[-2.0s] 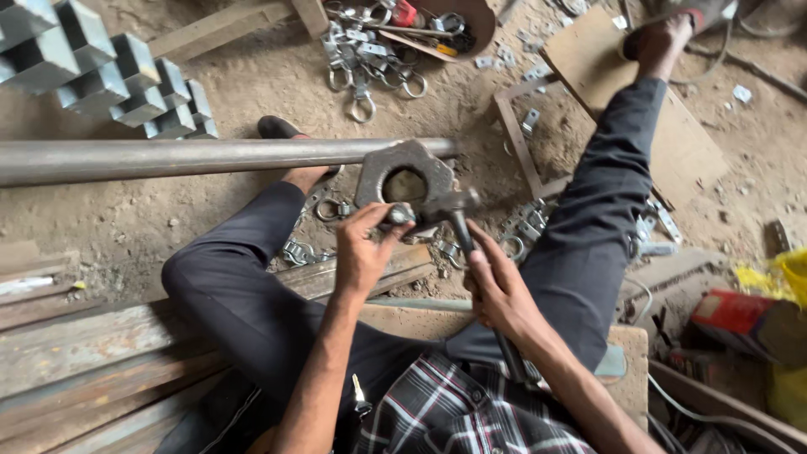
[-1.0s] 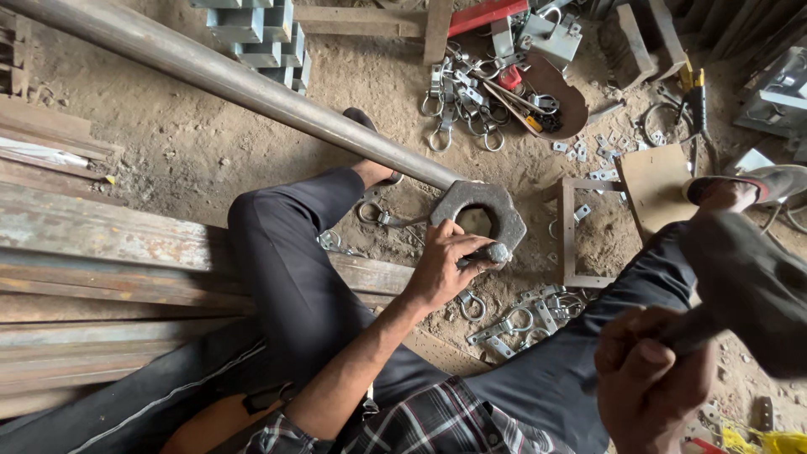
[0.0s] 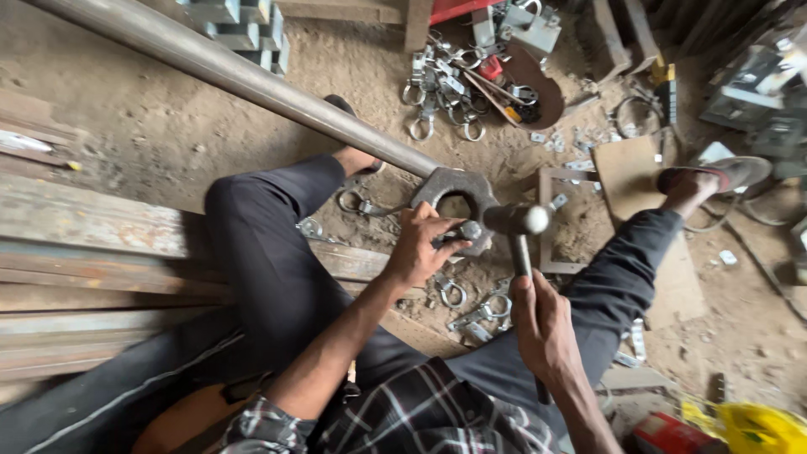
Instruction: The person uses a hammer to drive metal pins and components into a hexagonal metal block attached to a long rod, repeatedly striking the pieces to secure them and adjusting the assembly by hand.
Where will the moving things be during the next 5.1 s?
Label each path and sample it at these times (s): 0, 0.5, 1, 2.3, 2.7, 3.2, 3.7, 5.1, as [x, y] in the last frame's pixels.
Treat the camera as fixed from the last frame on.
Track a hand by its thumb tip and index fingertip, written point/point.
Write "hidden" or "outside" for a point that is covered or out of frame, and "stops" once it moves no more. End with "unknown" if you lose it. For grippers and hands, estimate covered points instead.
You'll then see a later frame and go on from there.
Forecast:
hammer: [522, 259] [520, 265] [500, 268] [564, 283] [563, 284] [562, 284] [565, 284] [518, 232]
steel punch: [462, 232] [461, 238] [450, 239] [425, 241] [421, 272] [416, 306] [412, 334] [412, 334]
left hand: [469, 249]/[467, 223] [464, 254]/[463, 227] [462, 252]/[459, 230] [433, 256]/[441, 237] [421, 345]/[424, 325] [451, 314]/[437, 312] [448, 248]/[445, 232] [440, 258]/[443, 221]
right hand: [524, 277]/[517, 298] [521, 286]/[518, 301] [506, 290]/[500, 297] [569, 298]/[547, 318] [568, 300]/[546, 318] [567, 298]/[545, 320] [571, 298]/[547, 317] [521, 263]/[517, 276]

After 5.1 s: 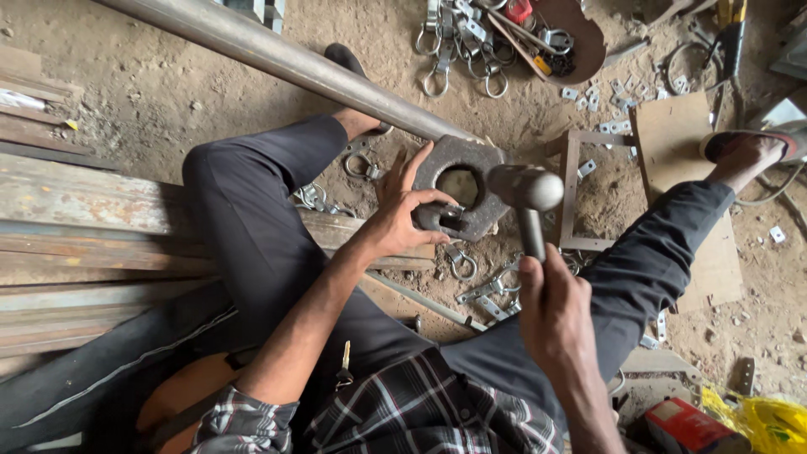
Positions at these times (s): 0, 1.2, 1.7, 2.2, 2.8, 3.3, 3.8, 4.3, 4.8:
hammer: [531, 230] [483, 246] [484, 238] [480, 240] [485, 242] [484, 230] [485, 235] [557, 248] [568, 134]
small metal bracket with hole: [451, 217] [441, 226] [441, 224] [440, 225] [446, 222] [446, 222] [446, 222] [467, 187] [487, 155]
left hand: [446, 248]/[451, 209] [441, 254]/[444, 220] [441, 249]/[442, 215] [440, 249]/[443, 213] [440, 251]/[438, 181] [441, 249]/[420, 154] [447, 249]/[437, 168] [482, 157]/[481, 146] [462, 174]/[481, 143]
right hand: [531, 264]/[525, 277] [492, 272]/[493, 283] [493, 265]/[489, 270] [488, 264]/[487, 275] [490, 273]/[493, 273] [490, 261]/[498, 248] [493, 263]/[498, 258] [564, 269]/[541, 294] [584, 165]/[574, 203]

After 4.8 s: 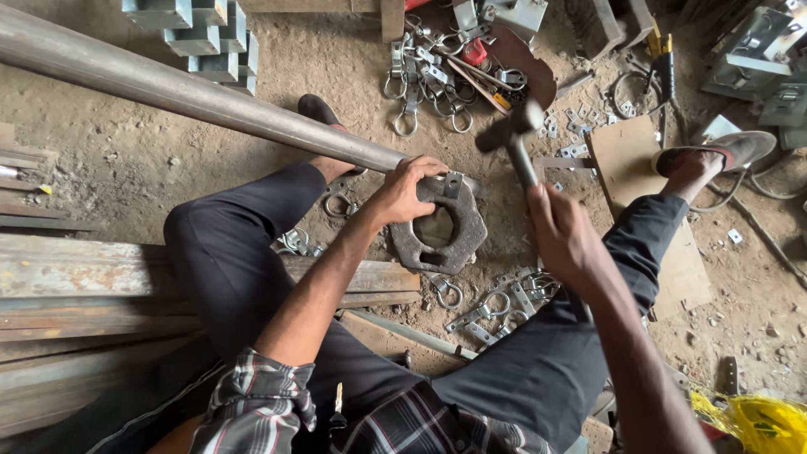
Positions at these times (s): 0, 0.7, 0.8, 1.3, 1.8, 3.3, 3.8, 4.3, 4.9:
hammer: [522, 164] [490, 175] [480, 188] [478, 195] [481, 203] [465, 220] [467, 219] [431, 221] [484, 253]
small metal bracket with hole: [453, 185] [448, 192] [442, 195] [440, 198] [443, 199] [433, 186] [439, 191] [445, 195] [445, 195]
left hand: [431, 204]/[446, 174] [426, 211]/[440, 179] [424, 212]/[441, 181] [422, 210]/[438, 186] [423, 216]/[438, 188] [426, 192]/[425, 179] [380, 171]/[398, 158] [367, 164]/[391, 159] [439, 214]/[432, 162]
right hand: [539, 192]/[535, 227] [498, 200]/[510, 184] [495, 212]/[496, 226] [488, 230]/[492, 237] [476, 239]/[489, 223] [464, 249]/[479, 241] [469, 245]/[478, 258] [436, 247]/[446, 246] [491, 273]/[481, 296]

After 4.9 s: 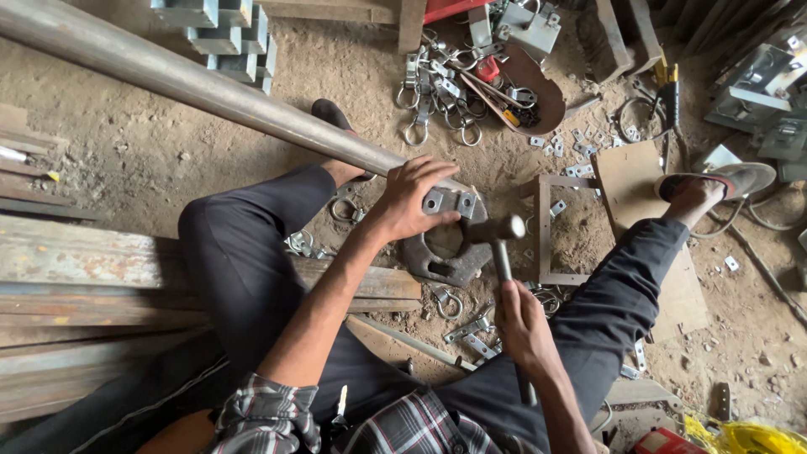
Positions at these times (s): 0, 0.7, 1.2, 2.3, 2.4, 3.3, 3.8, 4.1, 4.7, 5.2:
hammer: [502, 262] [531, 288] [533, 282] [487, 237] [511, 252] [517, 288] [502, 289] stops
small metal bracket with hole: [432, 202] [433, 197] [433, 193] [426, 193] [406, 186] hidden hidden hidden hidden hidden
left hand: [457, 222]/[453, 170] [601, 75]/[624, 39] [445, 216]/[442, 176] [430, 202]/[422, 181] [416, 191]/[413, 183] [464, 175]/[456, 154] [437, 212]/[424, 187] [438, 205]/[428, 184] stops
right hand: [509, 282]/[496, 305] [535, 296]/[519, 317] [542, 291]/[523, 314] [495, 259]/[482, 285] [516, 272]/[495, 293] [521, 288]/[509, 299] [495, 284]/[491, 298] stops

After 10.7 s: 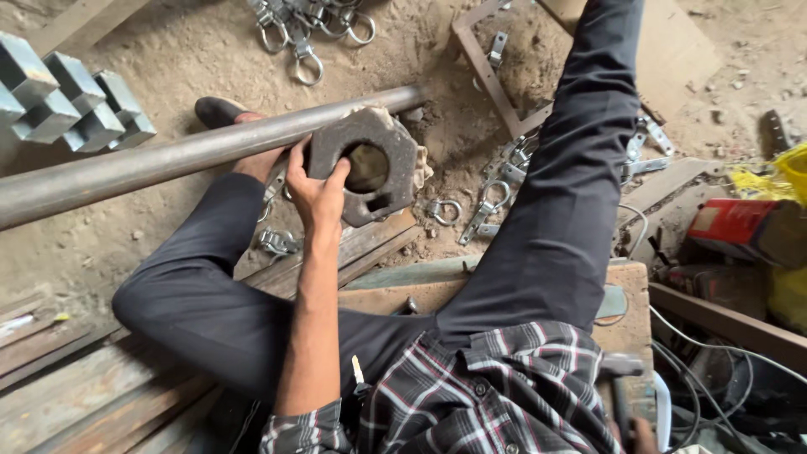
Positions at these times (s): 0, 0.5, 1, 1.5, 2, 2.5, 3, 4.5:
hammer: [620, 397] [556, 397] [556, 397] [556, 397] [556, 397] [556, 397] [556, 397] hidden
left hand: [344, 163]/[314, 135] [327, 183]/[300, 158] [321, 179]/[293, 156] [347, 169]/[328, 142] [338, 154]/[332, 145] [327, 159]/[327, 157] [347, 150]/[348, 147] [214, 196]/[227, 178]
right hand: [594, 398]/[602, 407] [590, 356]/[599, 357] [471, 206]/[497, 163] [651, 141]/[646, 94] [574, 173]/[567, 161] [543, 169]/[551, 170] [554, 165]/[565, 176] [512, 125]/[516, 139]

